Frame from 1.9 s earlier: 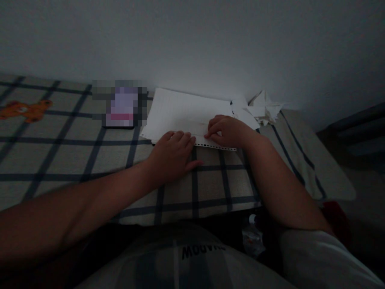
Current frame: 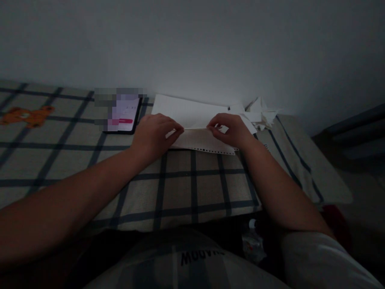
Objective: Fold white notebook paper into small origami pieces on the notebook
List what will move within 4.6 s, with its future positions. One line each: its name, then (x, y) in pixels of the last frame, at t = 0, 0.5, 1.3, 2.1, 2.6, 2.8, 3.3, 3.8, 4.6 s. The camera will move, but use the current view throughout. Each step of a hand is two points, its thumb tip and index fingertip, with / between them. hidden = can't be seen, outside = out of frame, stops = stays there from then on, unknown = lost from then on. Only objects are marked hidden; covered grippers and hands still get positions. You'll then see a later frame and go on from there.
left hand: (180, 130)/(180, 131) (180, 125)/(177, 124) (182, 132)/(184, 128) (189, 152)/(190, 139) (191, 154)/(190, 139) (190, 153)/(187, 140) (192, 158)/(189, 140) (192, 157)/(188, 138) (190, 154)/(188, 138)
right hand: (210, 129)/(208, 131) (207, 124)/(207, 127) (206, 130)/(204, 133) (201, 140)/(199, 142) (200, 141)/(198, 143) (198, 141)/(197, 145) (195, 140)/(194, 143) (201, 142)/(201, 145) (198, 142)/(197, 145)

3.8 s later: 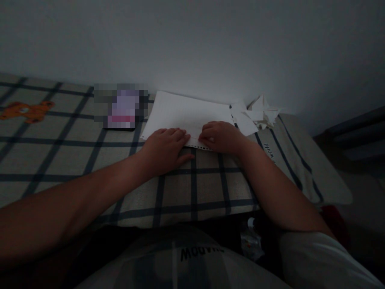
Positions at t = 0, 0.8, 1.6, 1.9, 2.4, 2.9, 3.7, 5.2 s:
left hand: (193, 155)/(189, 136) (190, 152)/(188, 136) (190, 153)/(189, 136) (190, 153)/(189, 136) (191, 157)/(184, 134) (188, 145)/(171, 132) (195, 158)/(189, 139) (193, 158)/(191, 139)
right hand: (202, 140)/(201, 144) (199, 140)/(198, 143) (207, 142)/(206, 145) (204, 138)/(199, 139) (198, 141)/(199, 144) (198, 141)/(200, 145) (200, 136)/(192, 138) (203, 138)/(198, 140)

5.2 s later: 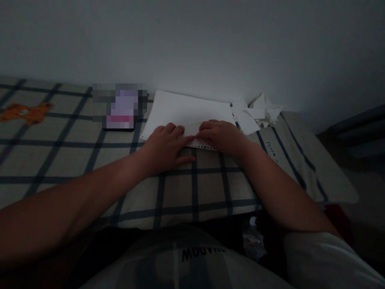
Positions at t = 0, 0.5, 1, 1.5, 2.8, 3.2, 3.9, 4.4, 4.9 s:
small white paper sheet: (191, 132) (191, 130) (191, 131) (189, 132) (188, 132) (177, 128) (178, 133) (183, 135) (185, 135)
right hand: (203, 137)/(198, 139) (202, 136)/(197, 140) (201, 136)/(197, 140) (202, 137)/(196, 140) (200, 133)/(194, 132) (185, 129)/(183, 122) (183, 134)/(179, 135) (187, 141)/(185, 141) (191, 144)/(187, 144)

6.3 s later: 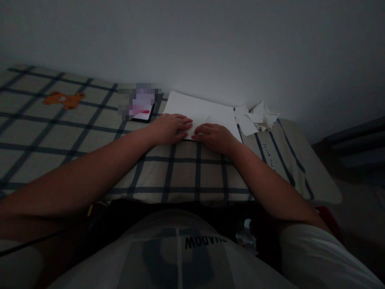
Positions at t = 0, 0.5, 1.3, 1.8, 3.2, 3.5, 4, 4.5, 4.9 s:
right hand: (199, 138)/(192, 139) (200, 135)/(190, 131) (199, 137)/(192, 137) (203, 140)/(195, 141) (205, 138)/(196, 137) (206, 132)/(197, 132) (201, 132)/(195, 131) (204, 138)/(198, 140) (207, 140)/(201, 142)

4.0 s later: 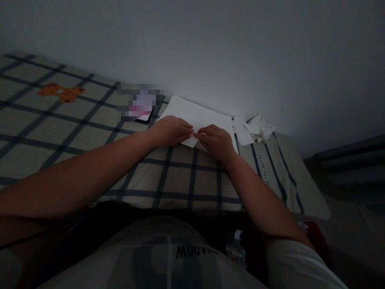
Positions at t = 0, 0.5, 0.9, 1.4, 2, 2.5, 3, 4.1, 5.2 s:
white paper strip: (196, 140) (195, 145) (198, 146) (200, 145) (198, 144) (195, 147) (193, 147) (203, 152) (200, 155)
left hand: (190, 135)/(193, 132) (189, 138)/(191, 135) (189, 138)/(191, 135) (189, 138)/(194, 137) (191, 144)/(195, 142) (191, 143)/(190, 141) (189, 141)/(196, 141) stops
right hand: (199, 138)/(193, 137) (202, 145)/(195, 146) (204, 146)/(198, 148) (205, 140)/(198, 141) (206, 146)/(199, 146) (205, 147)/(196, 145) (204, 142)/(195, 140) (208, 145)/(199, 145) (207, 149)/(197, 151)

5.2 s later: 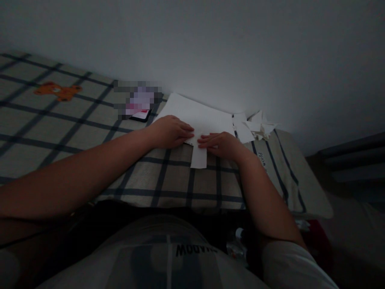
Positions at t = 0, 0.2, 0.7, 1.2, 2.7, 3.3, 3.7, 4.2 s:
small white paper sheet: (191, 139) (192, 139) (191, 139) (195, 135) (197, 136) (195, 138) (195, 137) (199, 133)
white paper strip: (200, 153) (203, 154) (205, 142) (240, 115) (243, 127) stops
left hand: (187, 139)/(194, 138) (188, 140)/(194, 138) (188, 140)/(192, 138) (187, 140)/(192, 137) (187, 142)/(194, 142) (187, 136)/(188, 135) (185, 131)/(186, 133) (185, 129)/(188, 129)
right hand: (206, 147)/(196, 149) (209, 149)/(199, 150) (210, 148)/(205, 150) (245, 118)/(246, 110) (200, 140)/(198, 136) (204, 135)/(201, 137) (205, 133)/(203, 134) (211, 124)/(208, 124)

